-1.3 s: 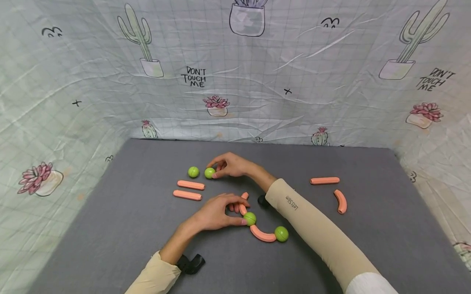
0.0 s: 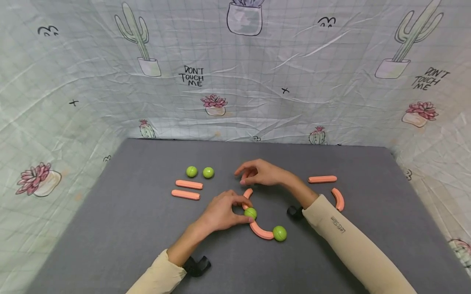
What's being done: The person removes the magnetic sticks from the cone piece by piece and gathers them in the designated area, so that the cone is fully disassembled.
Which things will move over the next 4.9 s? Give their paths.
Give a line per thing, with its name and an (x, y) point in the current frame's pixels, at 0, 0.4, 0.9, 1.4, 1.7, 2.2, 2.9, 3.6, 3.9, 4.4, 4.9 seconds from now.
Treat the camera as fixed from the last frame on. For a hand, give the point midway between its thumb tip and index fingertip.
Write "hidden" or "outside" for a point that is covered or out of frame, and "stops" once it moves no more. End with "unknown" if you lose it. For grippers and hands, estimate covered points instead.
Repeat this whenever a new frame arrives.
curved pink magnetic stick: (246, 198) (252, 189) (256, 187) (259, 188) (260, 190) (263, 195) (268, 196) (276, 194) (277, 195) (282, 194) (297, 193)
green magnetic ball: (250, 214) (247, 204) (246, 199) (246, 195) stops
curved pink magnetic stick: (260, 233) (250, 224) (243, 219) (239, 215) (237, 211) stops
green magnetic ball: (280, 234) (267, 231) (257, 230) (249, 227) (244, 225) stops
left hand: (251, 215) (248, 205) (246, 197) (246, 198) (246, 196) stops
right hand: (237, 180) (249, 180) (253, 187) (256, 189) (257, 191) (258, 195) (259, 193) (269, 196) (270, 199) (277, 197) (292, 196)

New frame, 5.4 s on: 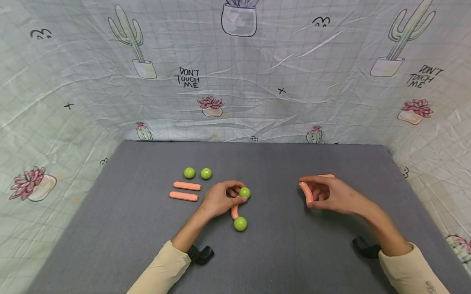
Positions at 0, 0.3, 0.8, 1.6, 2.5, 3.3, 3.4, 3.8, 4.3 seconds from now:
curved pink magnetic stick: (308, 192) (316, 192) (323, 193) (324, 195) (324, 199) stops
green magnetic ball: (240, 224) (240, 223) (240, 223) (240, 224) (239, 224) (234, 224) (233, 222) (230, 218) (230, 218)
right hand: (302, 194) (310, 193) (320, 195) (320, 196) (310, 189) (279, 190) (275, 191) (263, 199) (253, 200)

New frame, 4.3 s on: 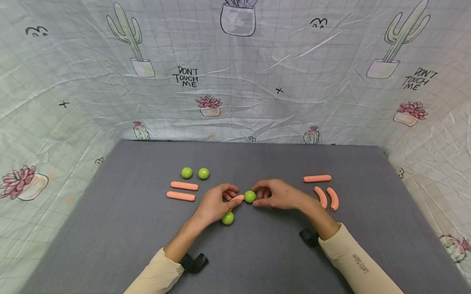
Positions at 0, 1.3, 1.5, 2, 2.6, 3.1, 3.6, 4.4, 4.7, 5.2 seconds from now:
green magnetic ball: (249, 196) (255, 194) (254, 191) (250, 184) (242, 179) (232, 177) (222, 176) stops
left hand: (238, 197) (238, 200) (238, 200) (238, 201) (237, 205) (233, 210) (231, 211) (230, 211) (231, 210) (233, 207)
right hand: (251, 200) (250, 196) (250, 193) (246, 185) (239, 180) (230, 179) (219, 177) (217, 175) (223, 176) (237, 183)

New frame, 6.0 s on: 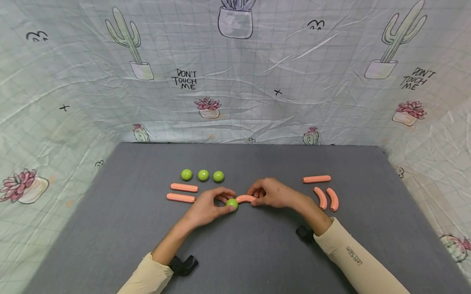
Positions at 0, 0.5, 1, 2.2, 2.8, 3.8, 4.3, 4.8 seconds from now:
curved pink magnetic stick: (247, 198) (251, 196) (253, 199) (268, 197) (275, 195) (298, 191) (308, 193) (311, 195)
right hand: (248, 202) (251, 202) (252, 201) (261, 196) (269, 199) (292, 194) (303, 195) (304, 196)

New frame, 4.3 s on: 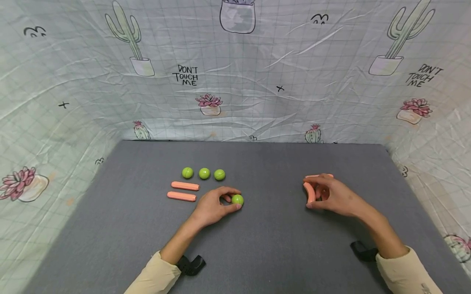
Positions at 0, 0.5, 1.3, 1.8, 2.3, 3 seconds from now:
green magnetic ball: (238, 200) (237, 200) (237, 201) (237, 200) (227, 195) (218, 187)
left hand: (239, 201) (238, 201) (239, 201) (238, 202) (229, 196) (217, 188)

